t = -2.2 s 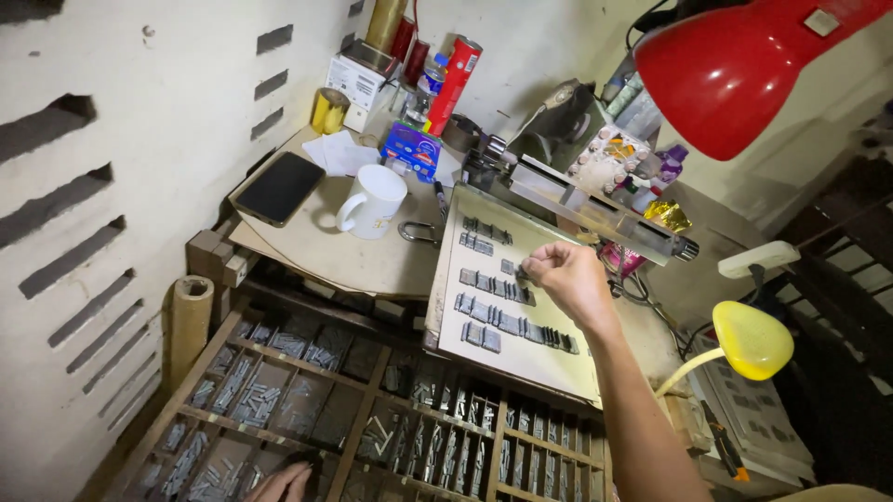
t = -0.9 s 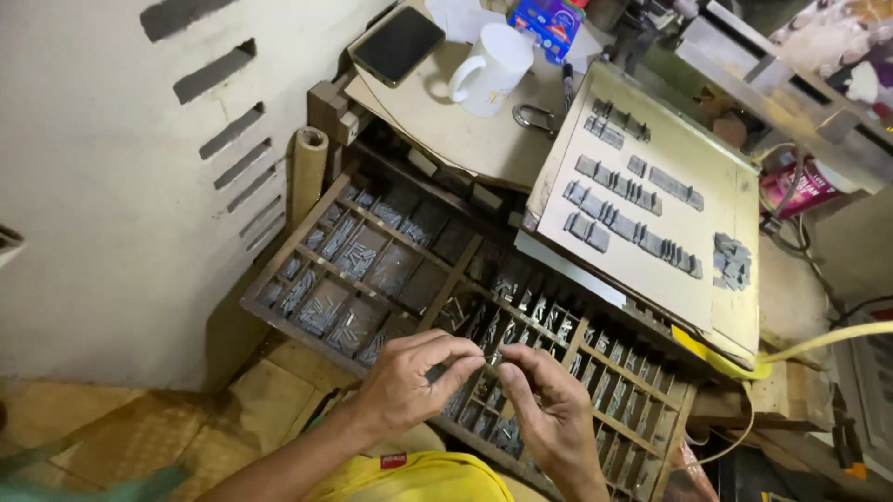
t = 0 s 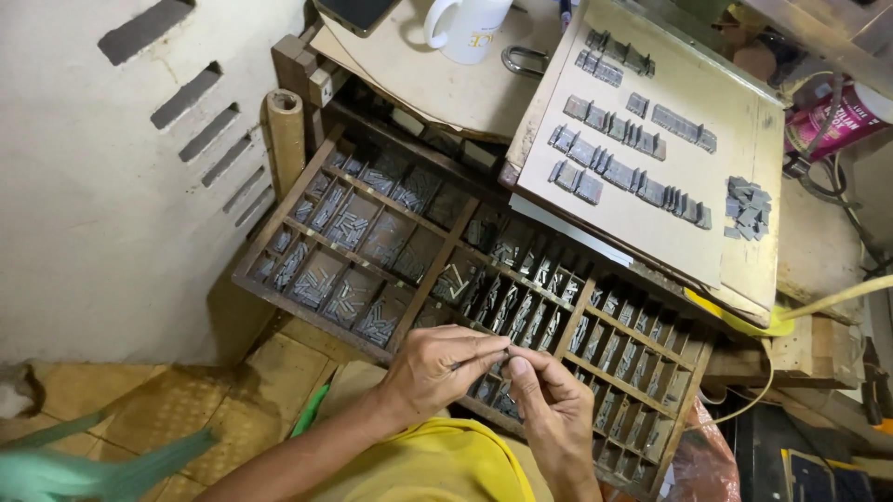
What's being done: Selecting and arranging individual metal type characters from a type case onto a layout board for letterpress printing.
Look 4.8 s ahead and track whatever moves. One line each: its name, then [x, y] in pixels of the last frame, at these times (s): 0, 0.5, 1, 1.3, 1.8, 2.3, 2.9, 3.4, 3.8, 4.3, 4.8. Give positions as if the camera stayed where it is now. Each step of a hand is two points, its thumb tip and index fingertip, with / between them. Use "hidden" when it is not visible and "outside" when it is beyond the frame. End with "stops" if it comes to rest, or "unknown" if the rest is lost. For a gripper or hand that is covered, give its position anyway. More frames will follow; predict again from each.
small metal type piece: [504, 356] [504, 356] [619, 254] [710, 173] [666, 112] hidden hidden hidden hidden hidden hidden
medium row of gray metal type: [685, 128] [685, 128] [685, 128] [685, 128] [685, 128] [685, 128] [685, 128] [688, 129] [682, 134] [674, 144] [658, 137]
left hand: [503, 359]/[510, 337] [503, 360]/[510, 338] [575, 391]/[544, 360] [576, 147]/[604, 166] [616, 112]/[614, 116] [621, 111]/[619, 119] [632, 112]/[638, 109] [658, 129]/[679, 97] [655, 127]/[676, 112] [652, 135]/[673, 112] [569, 87]/[599, 82]

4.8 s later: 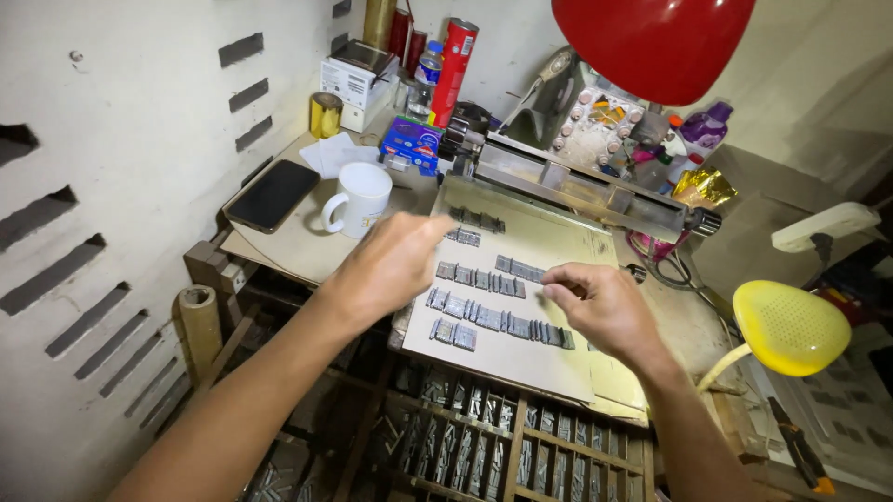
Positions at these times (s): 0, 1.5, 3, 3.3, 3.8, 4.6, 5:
left hand: [428, 255]/[452, 247] [394, 292]/[433, 274] [401, 304]/[415, 290] [398, 304]/[411, 292] [398, 302]/[429, 272] [431, 304]/[458, 270] [431, 305]/[458, 272]
right hand: [548, 295]/[538, 285] [593, 347]/[584, 332] [442, 309]/[431, 290] [424, 306]/[415, 283] [503, 301]/[495, 271] [566, 353]/[559, 322] [562, 354]/[555, 322]

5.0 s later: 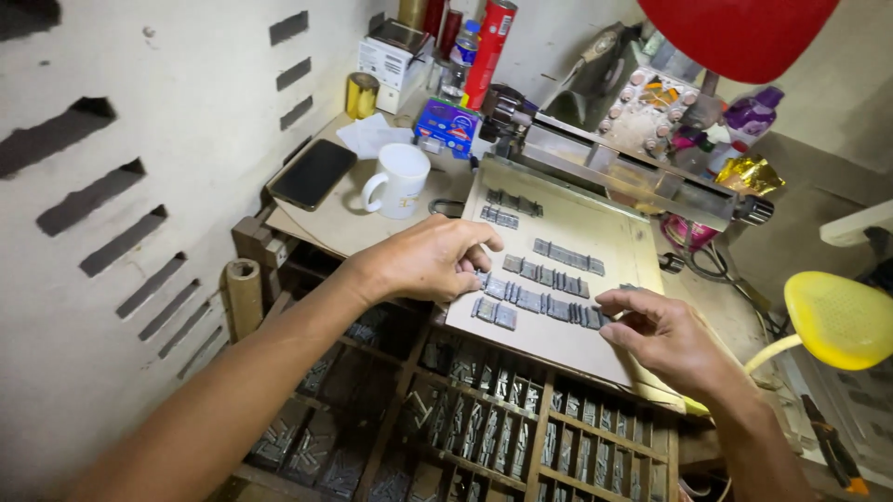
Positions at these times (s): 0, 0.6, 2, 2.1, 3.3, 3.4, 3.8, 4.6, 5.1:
small ridged block of metal type: [486, 310] [486, 310] [486, 310] [486, 310] [519, 338] [523, 339] [517, 334] [509, 338] [509, 338]
small flat block of metal type: [505, 318] [505, 318] [505, 318] [505, 318] hidden hidden [536, 340] stops
left hand: [475, 281]/[501, 250] [468, 285]/[503, 254] [464, 330]/[496, 331] [471, 332]/[499, 329] [517, 342]/[515, 319] [513, 340]/[512, 322] [489, 339]/[497, 309] [293, 438]/[300, 421] [291, 434]/[301, 419]
right hand: [602, 335]/[593, 304] [603, 333]/[592, 304] [570, 362]/[555, 337] [573, 361]/[556, 334] [530, 346]/[521, 315] [528, 346]/[519, 314] [536, 350]/[531, 301] [560, 362]/[547, 323] [535, 350]/[531, 312]

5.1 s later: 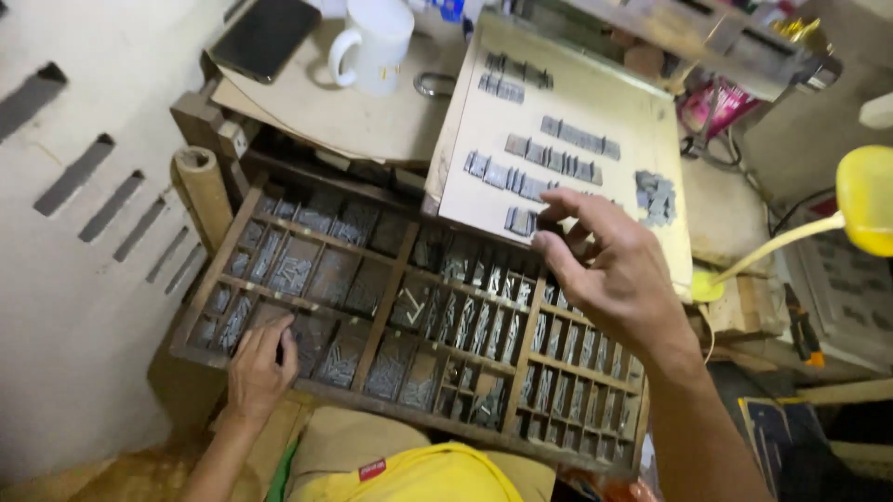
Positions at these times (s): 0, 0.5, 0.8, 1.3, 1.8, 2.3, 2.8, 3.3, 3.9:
small flat block of metal type: [548, 227] [560, 234] [560, 234] [564, 237] [559, 237] [559, 241] [554, 239] [554, 239] [536, 235]
right hand: [543, 239]/[540, 196] [561, 247]/[578, 204] [562, 247]/[574, 202] [563, 251]/[575, 221] [553, 250]/[562, 225] [576, 267]/[577, 231] [544, 236]/[556, 211] [559, 263]/[545, 225] [534, 252]/[519, 204]

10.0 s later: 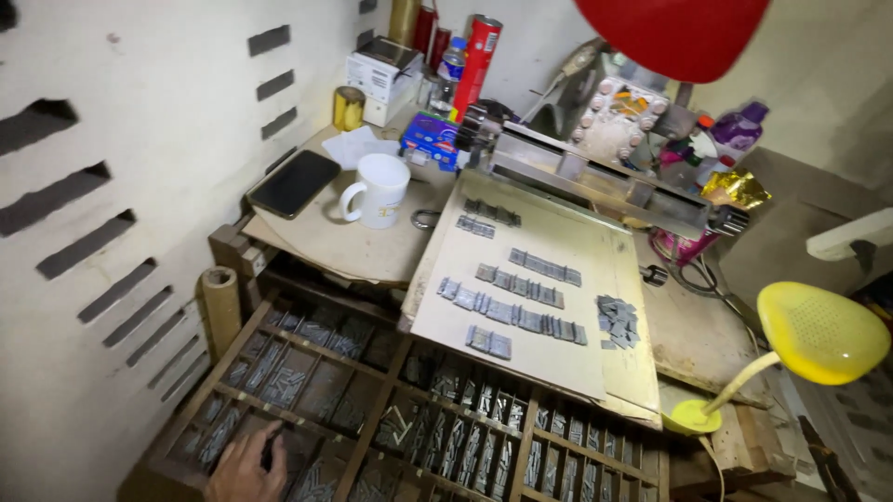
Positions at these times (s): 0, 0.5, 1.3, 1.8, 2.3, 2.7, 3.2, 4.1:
small flat block of metal type: [500, 346] [500, 346] [505, 346] [516, 345] [527, 351] [522, 350] [527, 359] [518, 355]

